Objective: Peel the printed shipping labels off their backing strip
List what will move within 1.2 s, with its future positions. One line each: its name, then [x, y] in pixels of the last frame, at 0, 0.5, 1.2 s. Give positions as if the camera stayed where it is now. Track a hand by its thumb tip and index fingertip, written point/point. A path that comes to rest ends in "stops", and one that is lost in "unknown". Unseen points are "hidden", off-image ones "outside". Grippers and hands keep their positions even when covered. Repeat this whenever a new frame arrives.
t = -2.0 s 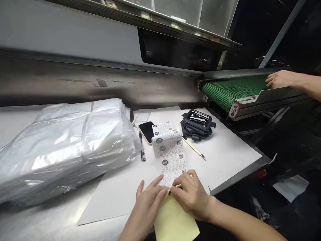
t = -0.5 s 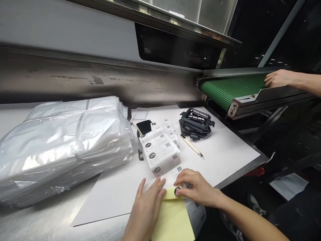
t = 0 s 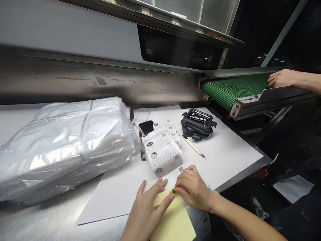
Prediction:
long strip of printed white labels: [168, 161] [168, 161] [172, 170]
yellow sticker backing sheet: [173, 218] [167, 217] [182, 232]
left hand: [171, 194]/[169, 190] [167, 191]/[170, 188] [174, 218]/[171, 224]
right hand: [176, 187]/[177, 191] [172, 193]/[172, 190] [174, 171]/[173, 176]

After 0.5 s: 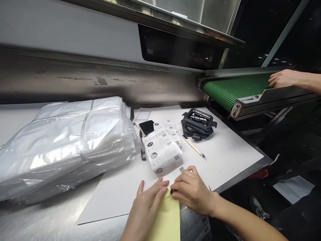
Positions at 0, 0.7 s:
long strip of printed white labels: [168, 162] [172, 170]
yellow sticker backing sheet: [167, 218] [183, 232]
left hand: [167, 191]/[170, 188] [175, 218]/[171, 225]
right hand: [173, 193]/[173, 190] [174, 171]/[173, 176]

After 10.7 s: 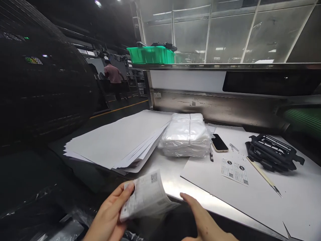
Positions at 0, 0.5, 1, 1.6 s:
long strip of printed white labels: [145, 196] [150, 226] [147, 210] [172, 202]
right hand: outside/[183, 195] [175, 201]/[168, 207] [166, 184]/[164, 187] [183, 178]/[175, 177]

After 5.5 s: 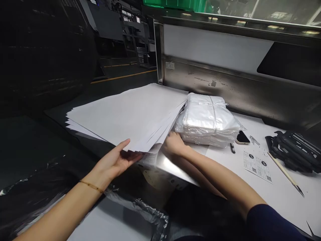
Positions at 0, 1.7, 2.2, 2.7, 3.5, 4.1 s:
short piece of printed white labels: [257, 166] hidden [249, 196] hidden hidden hidden
stack of large white paper sheets: [129, 117] [144, 110] [144, 110] [144, 110] hidden hidden

